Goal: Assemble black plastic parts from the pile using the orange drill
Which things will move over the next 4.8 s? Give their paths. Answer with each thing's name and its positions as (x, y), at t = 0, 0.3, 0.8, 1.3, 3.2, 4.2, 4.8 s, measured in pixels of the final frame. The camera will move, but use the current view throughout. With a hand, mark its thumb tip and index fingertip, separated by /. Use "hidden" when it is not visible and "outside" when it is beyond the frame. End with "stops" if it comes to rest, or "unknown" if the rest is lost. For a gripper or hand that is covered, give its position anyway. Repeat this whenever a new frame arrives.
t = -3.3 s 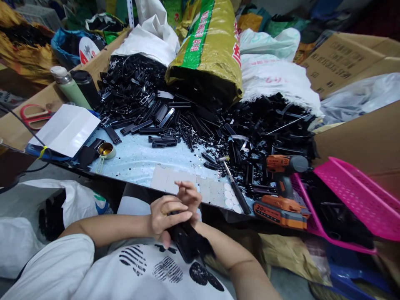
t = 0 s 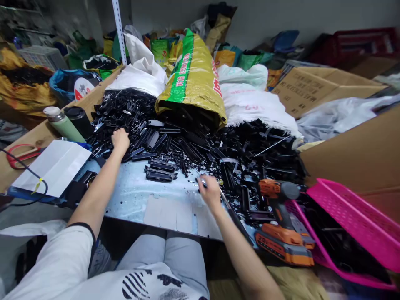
long black plastic channel piece: hidden hidden (185, 196) (196, 220) (176, 205) (193, 198) (162, 212)
short black plastic piece: hidden (173, 201) (164, 207) (161, 209) (174, 200) hidden hidden
curved black plastic lever: hidden hidden hidden hidden hidden (220, 201) (184, 233)
left hand: (130, 134)/(127, 135) (169, 206)/(170, 199) (162, 210)/(163, 206) (166, 214)/(166, 207) (169, 203)/(174, 193) (181, 206)/(184, 193) (179, 223)/(180, 216)
right hand: (199, 180)/(198, 178) (195, 139)/(194, 136) (184, 191)/(185, 184) (202, 217)/(213, 209) (171, 210)/(173, 191) (213, 199)/(212, 183) (186, 240)/(190, 233)

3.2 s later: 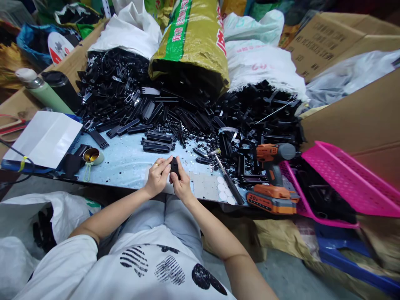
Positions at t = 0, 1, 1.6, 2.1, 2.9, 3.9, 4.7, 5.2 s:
long black plastic channel piece: (175, 168) (193, 161) (163, 178) (164, 178) (179, 182) (174, 177) (174, 177) (178, 179)
short black plastic piece: (173, 164) hidden hidden hidden hidden (165, 182) (164, 183) hidden
curved black plastic lever: hidden (219, 158) (183, 195) (182, 192) (192, 187) (192, 185) (186, 186) (189, 189)
left hand: (168, 166)/(173, 157) (180, 170)/(183, 158) (179, 186)/(179, 181) (181, 201)/(180, 180) (189, 172)/(190, 164) (158, 168)/(158, 166) (160, 173)/(161, 171) (179, 183)/(172, 177)
right hand: (170, 173)/(172, 157) (212, 158)/(212, 142) (185, 200)/(188, 195) (185, 196)/(189, 192) (190, 187)/(193, 183) (193, 175)/(193, 174) (185, 179)/(186, 174) (190, 191)/(202, 188)

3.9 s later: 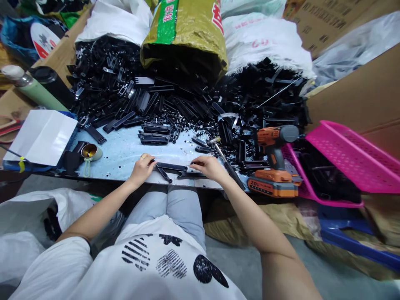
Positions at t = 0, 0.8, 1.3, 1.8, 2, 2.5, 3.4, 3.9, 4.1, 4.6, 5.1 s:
long black plastic channel piece: (172, 167) (173, 168) (176, 170) (183, 217) (167, 168) (151, 150) stops
curved black plastic lever: (191, 175) (185, 176) (188, 179) (202, 223) hidden hidden hidden hidden hidden hidden hidden
long black plastic channel piece: hidden hidden hidden hidden hidden (183, 104) (184, 151) (185, 168) (182, 157) (181, 165) (178, 169)
short black plastic piece: hidden hidden hidden hidden hidden hidden (165, 140) (163, 160) (169, 161) (173, 164) (176, 161)
left hand: (155, 160)/(156, 158) (158, 165)/(159, 163) (178, 173)/(170, 168) unknown
right hand: (191, 165)/(192, 164) (184, 169)/(184, 165) (189, 181)/(201, 177) (188, 194)/(171, 180) (168, 141)/(168, 134) (185, 112)/(188, 107) (183, 142)/(181, 134) (187, 175)/(180, 174) (179, 161)/(183, 153) (179, 171)/(175, 158) (177, 169)/(176, 154)

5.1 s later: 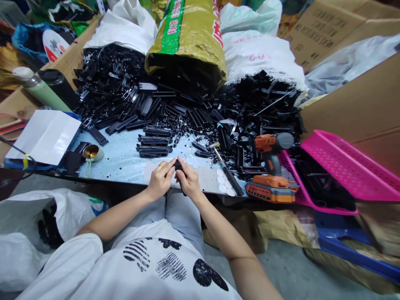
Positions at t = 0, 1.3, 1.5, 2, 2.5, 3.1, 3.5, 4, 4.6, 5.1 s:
long black plastic channel piece: (179, 172) (172, 173) (173, 173) (164, 173) (164, 172) (164, 172) (178, 170) (178, 170) (176, 172) (181, 174)
short black plastic piece: (177, 164) hidden hidden hidden hidden hidden (166, 178) (166, 178) (164, 180) hidden
curved black plastic lever: hidden hidden (229, 126) (188, 180) (186, 181) (184, 176) (193, 179) (200, 178) (190, 179) (191, 178)
left hand: (172, 169)/(177, 160) (165, 172)/(169, 167) (174, 171)/(174, 161) (182, 173)/(182, 166) (183, 187)/(179, 170) (181, 182)/(178, 170) (192, 136)/(194, 135) (165, 155)/(164, 154) (164, 170)/(167, 167) (181, 183)/(183, 170)

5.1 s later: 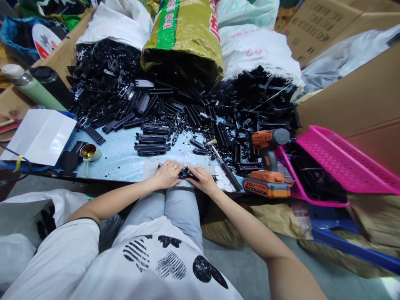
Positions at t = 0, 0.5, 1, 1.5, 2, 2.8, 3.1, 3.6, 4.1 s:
long black plastic channel piece: (179, 172) (180, 172) (168, 217) (150, 170) (145, 161) stops
curved black plastic lever: (189, 175) (192, 176) (187, 220) hidden hidden hidden hidden hidden hidden
long black plastic channel piece: hidden hidden hidden hidden hidden (185, 173) (179, 162) (182, 170) (183, 169)
short black plastic piece: hidden hidden hidden hidden hidden (161, 168) (164, 166) (173, 168) (181, 163)
left hand: (180, 181)/(181, 167) (180, 182)/(181, 168) (162, 201)/(164, 204) (163, 181)/(163, 169) (179, 132)/(179, 129) (162, 172)/(164, 166) (165, 169)/(167, 162) (172, 173)/(175, 163) (176, 169)/(179, 157)
right hand: (188, 179)/(186, 167) (191, 178)/(195, 172) (190, 211)/(189, 206) (172, 134)/(173, 130) (187, 119)/(190, 122) (193, 173)/(192, 167) (179, 164)/(182, 153) (177, 173)/(175, 159) (181, 171)/(182, 153)

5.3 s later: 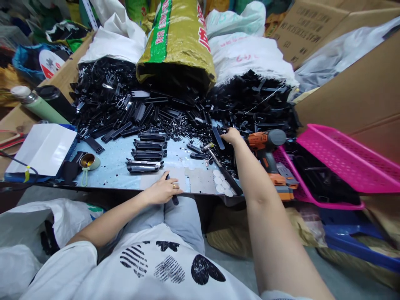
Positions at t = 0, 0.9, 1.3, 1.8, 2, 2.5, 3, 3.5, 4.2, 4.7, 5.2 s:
long black plastic channel piece: (172, 190) (166, 179) (162, 180) (176, 178) (174, 177) (174, 177) (175, 177) (170, 178) (173, 179) (174, 184) (161, 200)
curved black plastic lever: (218, 137) (188, 186) (184, 189) (191, 187) (191, 187) (194, 186) (194, 186) (194, 186) (183, 187) (185, 192) (169, 205)
left hand: (170, 193)/(183, 194) (174, 182)/(177, 177) (181, 194)/(178, 178) (189, 175)/(187, 165) (182, 140)/(183, 139) (163, 161)/(161, 164) (162, 174)/(162, 173) (154, 179)/(158, 174) (166, 185)/(169, 176) (176, 188)/(168, 185) (153, 191)/(151, 199)
right hand: (219, 132)/(222, 130) (193, 188)/(194, 183) (188, 191)/(194, 187) (193, 187)/(197, 183) (198, 182)/(201, 179) (194, 137)/(191, 137) (187, 140)/(186, 138) (176, 141)/(175, 139) (182, 179)/(180, 178) (187, 196)/(198, 191) (167, 200)/(175, 203)

